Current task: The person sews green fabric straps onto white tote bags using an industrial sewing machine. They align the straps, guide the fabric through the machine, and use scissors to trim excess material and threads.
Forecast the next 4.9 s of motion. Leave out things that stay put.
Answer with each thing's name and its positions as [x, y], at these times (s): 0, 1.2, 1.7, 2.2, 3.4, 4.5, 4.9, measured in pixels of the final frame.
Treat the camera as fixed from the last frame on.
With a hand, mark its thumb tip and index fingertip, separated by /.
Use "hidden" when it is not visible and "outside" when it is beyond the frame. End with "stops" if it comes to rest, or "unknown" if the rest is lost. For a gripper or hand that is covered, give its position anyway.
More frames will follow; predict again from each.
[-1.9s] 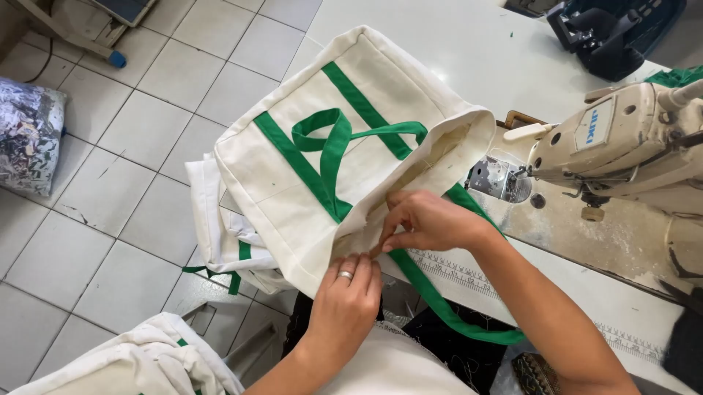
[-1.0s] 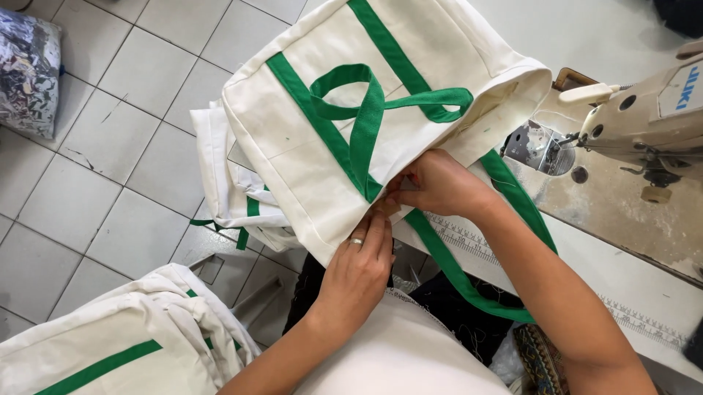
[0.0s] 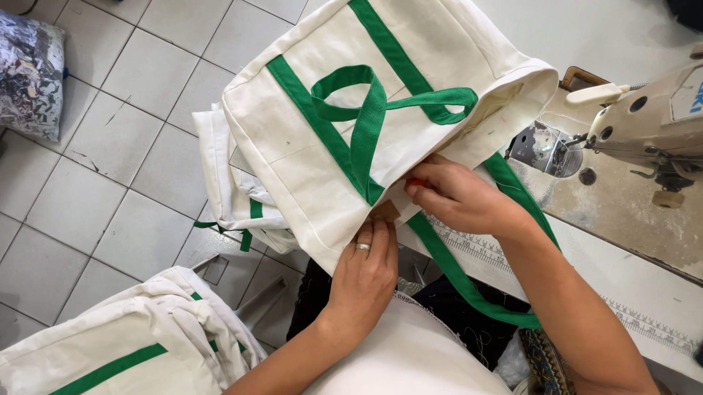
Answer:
small brown patch: [384, 213] [382, 213] [390, 242] hidden [375, 213] [376, 207] [376, 207]
orange marking chalk: [418, 183] hidden hidden hidden [411, 216] [417, 222] [420, 221]
left hand: [379, 246]/[386, 221] [374, 268]/[382, 222] [404, 271]/[403, 249] [343, 184]/[356, 178] [365, 196]/[380, 192] [371, 211]/[380, 193] [374, 210]/[380, 193]
right hand: [410, 188]/[422, 204] [393, 196]/[391, 202] [387, 227]/[384, 207] [386, 234]/[391, 218] [386, 195]/[401, 205] [392, 201]/[398, 204] [389, 202]/[399, 206]

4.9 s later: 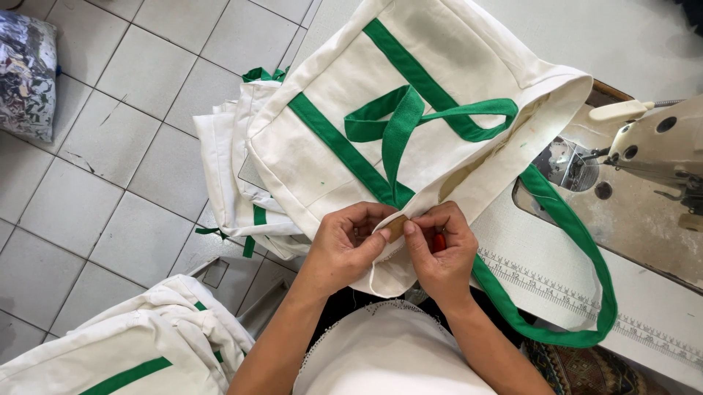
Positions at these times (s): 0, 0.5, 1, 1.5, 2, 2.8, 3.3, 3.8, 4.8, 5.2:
white tote bag with green straps: [409, 132] [413, 134] [409, 133] [402, 134] [404, 135] [418, 144] [406, 141] [447, 134] [366, 144] [352, 154]
small brown patch: [393, 227] [394, 226] [395, 226] [393, 223] [393, 224] [596, 234] [700, 238] [683, 232] [702, 228] [702, 228]
orange marking chalk: [438, 241] [441, 243] [419, 247] [382, 245] hidden hidden hidden hidden hidden outside
left hand: [392, 232]/[398, 213] [403, 227]/[399, 218] [397, 217]/[387, 222] [388, 219]/[387, 217] [388, 218]/[386, 220] [408, 211]/[395, 216] [527, 188]/[546, 183] [588, 183]/[588, 182] [420, 207]/[447, 194] [433, 217]/[456, 199]
right hand: [406, 221]/[417, 225] [404, 223]/[415, 226] [419, 252]/[421, 242] [377, 243]/[382, 246] [389, 251]/[391, 263] [563, 264]/[552, 255] outside [692, 232]/[689, 272] outside [558, 264]/[547, 250]

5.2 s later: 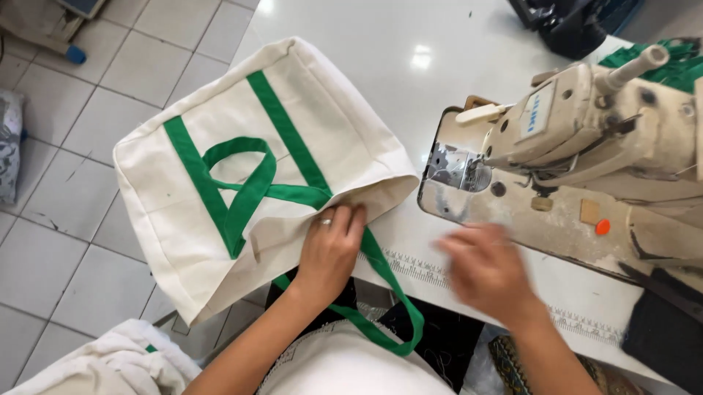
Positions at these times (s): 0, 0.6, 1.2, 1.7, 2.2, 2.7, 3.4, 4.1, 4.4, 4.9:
white tote bag with green straps: [258, 176] [269, 164] [277, 156] [283, 154] [287, 154] [289, 154] [294, 154] [294, 158] [294, 154] [316, 149]
left hand: [343, 225]/[359, 206] [357, 213]/[359, 181] [378, 206]/[371, 184] [371, 194]/[373, 187] [376, 190]/[372, 187] [366, 199]/[361, 192] [361, 214]/[356, 205] [355, 206]/[382, 186] [360, 215]/[371, 204] [386, 208]/[396, 198]
right hand: [453, 254]/[439, 242] [406, 175]/[393, 170] [395, 192]/[390, 188] [397, 188]/[392, 186] [399, 190]/[394, 187] [397, 187]/[396, 183] [401, 186]/[401, 185] [397, 188]/[400, 179] [402, 185]/[400, 181] [439, 235]/[438, 231]

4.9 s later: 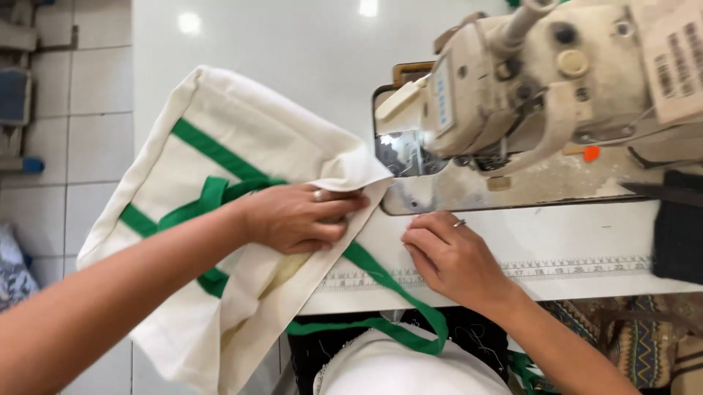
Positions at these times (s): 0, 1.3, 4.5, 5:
white tote bag with green straps: [236, 219] [334, 244] [354, 230] [354, 230]
green fabric zipper panel: hidden hidden [182, 348] [222, 307]
left hand: [336, 247]/[346, 227] [441, 191]/[417, 124] [163, 299]/[170, 291] [245, 309]/[223, 318]
right hand: [408, 243]/[406, 240] [464, 237]/[452, 214] unknown

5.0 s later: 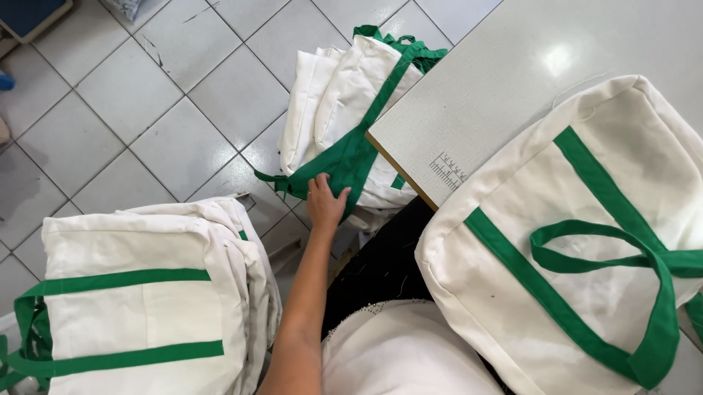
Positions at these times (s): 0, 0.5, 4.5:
green fabric zipper panel: [335, 170] [337, 194] [417, 260]
left hand: [349, 190]/[327, 178] [325, 153]/[320, 151] [364, 222]/[377, 222]

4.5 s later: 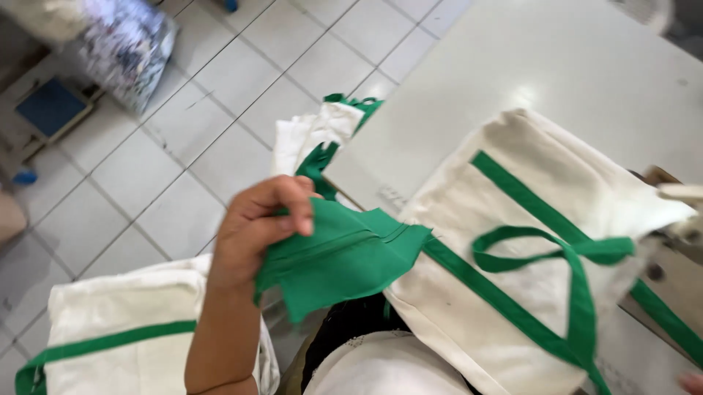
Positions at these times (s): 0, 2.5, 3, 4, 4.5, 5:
green fabric zipper panel: [341, 255] [541, 254] [542, 271] [541, 286] [548, 275] [582, 336]
black scissors: hidden hidden [610, 303] [680, 294] [660, 293] [651, 329]
left hand: [295, 229]/[307, 229] [546, 238]/[558, 240] [532, 258]/[537, 258] [524, 289]/[524, 286] [297, 148]/[263, 116] [604, 342]/[612, 318]
right hand: outside/[619, 374] outside [566, 304]/[588, 291] [654, 311]/[621, 245] [594, 280]/[603, 261] [584, 315]/[585, 304]

